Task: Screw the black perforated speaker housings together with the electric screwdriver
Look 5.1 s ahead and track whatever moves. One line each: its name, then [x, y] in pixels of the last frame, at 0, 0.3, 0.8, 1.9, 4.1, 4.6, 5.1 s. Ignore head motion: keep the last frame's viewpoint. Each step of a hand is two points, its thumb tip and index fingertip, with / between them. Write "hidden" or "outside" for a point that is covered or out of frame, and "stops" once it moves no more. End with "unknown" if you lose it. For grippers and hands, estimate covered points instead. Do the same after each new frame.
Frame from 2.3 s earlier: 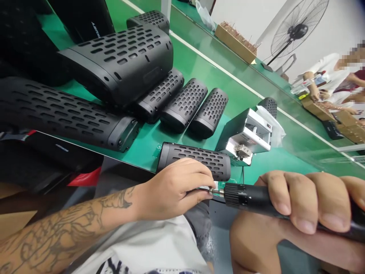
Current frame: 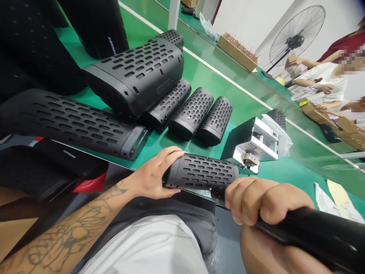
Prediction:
black electric screwdriver: [297, 225] [256, 212] [327, 191] [286, 231] [305, 163] [290, 163] [284, 166]
black perforated speaker housing: [201, 174] [206, 175] [202, 173] [199, 171] [240, 72] [240, 89] [240, 89]
black perforated speaker housing: [170, 40] [170, 40] [170, 40] [170, 40] [170, 40] [186, 59] [201, 45]
left hand: [177, 185]/[184, 153] [181, 193]/[185, 155] [174, 186]/[179, 155] [179, 189]/[180, 150] [241, 82]/[234, 69] [216, 68]/[202, 55] [227, 38]/[215, 37]
right hand: [318, 253]/[265, 219] [277, 234]/[255, 225] outside/[338, 185] unknown

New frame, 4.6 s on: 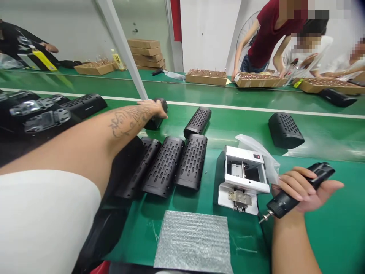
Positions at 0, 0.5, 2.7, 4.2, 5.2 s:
black electric screwdriver: [299, 190] [299, 190] outside outside hidden
black perforated speaker housing: [157, 113] [162, 101] [194, 236] stops
left hand: [180, 111]/[167, 106] [173, 93]/[166, 95] [165, 269]/[160, 229] [166, 271]/[160, 234] [172, 273]/[162, 233]

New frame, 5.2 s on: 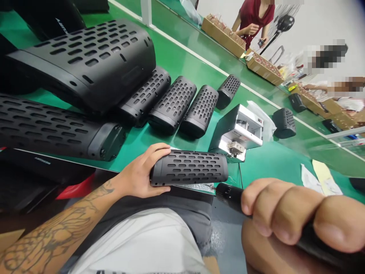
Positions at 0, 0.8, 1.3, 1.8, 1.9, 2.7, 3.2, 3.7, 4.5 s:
black electric screwdriver: [297, 225] [254, 208] [305, 172] [302, 156] [310, 160] [276, 232] hidden hidden hidden
black perforated speaker housing: [189, 168] [189, 169] [189, 168] [189, 169] [190, 169] [190, 169] [184, 168] [181, 171] [183, 177]
left hand: [169, 184]/[172, 150] [170, 187]/[172, 152] [170, 185]/[171, 152] [170, 185]/[172, 152] [170, 185]/[171, 152] [171, 188]/[171, 150] [172, 190]/[172, 151] [173, 192]/[173, 153] [172, 202]/[157, 166]
right hand: outside/[318, 264] [268, 237]/[240, 222] outside/[323, 165] [311, 151]/[285, 147] [318, 151]/[289, 146] unknown

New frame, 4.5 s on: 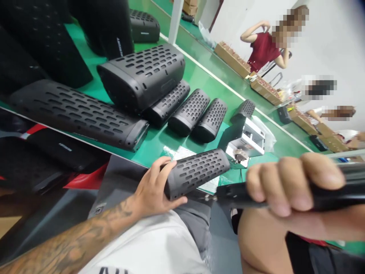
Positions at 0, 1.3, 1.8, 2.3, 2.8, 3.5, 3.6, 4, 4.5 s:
black electric screwdriver: hidden [325, 193] [302, 194] [294, 195] [308, 157] [314, 191] [306, 190] [280, 187] [273, 183]
black perforated speaker housing: [197, 173] [203, 167] [205, 167] [205, 168] [204, 166] [204, 165] [205, 165] stops
left hand: [185, 195]/[177, 160] [198, 179]/[205, 151] [199, 180]/[205, 152] [200, 181]/[206, 152] [200, 179]/[203, 150] [196, 180]/[205, 152] [197, 180]/[205, 152] stops

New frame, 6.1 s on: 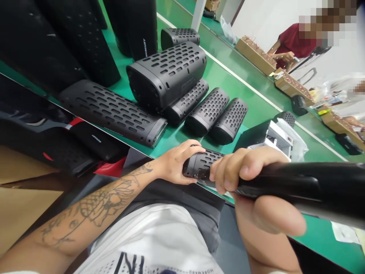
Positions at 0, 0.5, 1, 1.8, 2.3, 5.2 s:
black electric screwdriver: hidden [282, 190] outside [350, 172] [364, 174] hidden
black perforated speaker housing: [210, 165] [208, 165] [215, 168] [267, 70] [249, 93] [249, 93]
black perforated speaker housing: [229, 120] [229, 120] [229, 120] [229, 120] [228, 119] [213, 161]
left hand: [194, 178]/[205, 151] [196, 180]/[204, 151] [194, 179]/[210, 154] [261, 83]/[254, 62] [246, 106]/[235, 94] [215, 202]/[217, 204]

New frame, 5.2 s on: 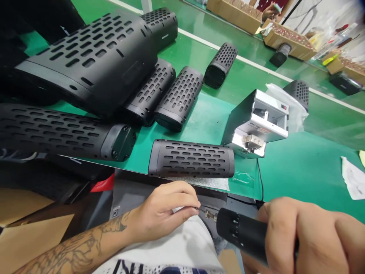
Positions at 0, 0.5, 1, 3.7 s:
black electric screwdriver: hidden [291, 251] [318, 215] hidden
left hand: [197, 209]/[200, 211] [197, 212]/[202, 210] [179, 156]/[186, 157] [177, 170]/[186, 149]

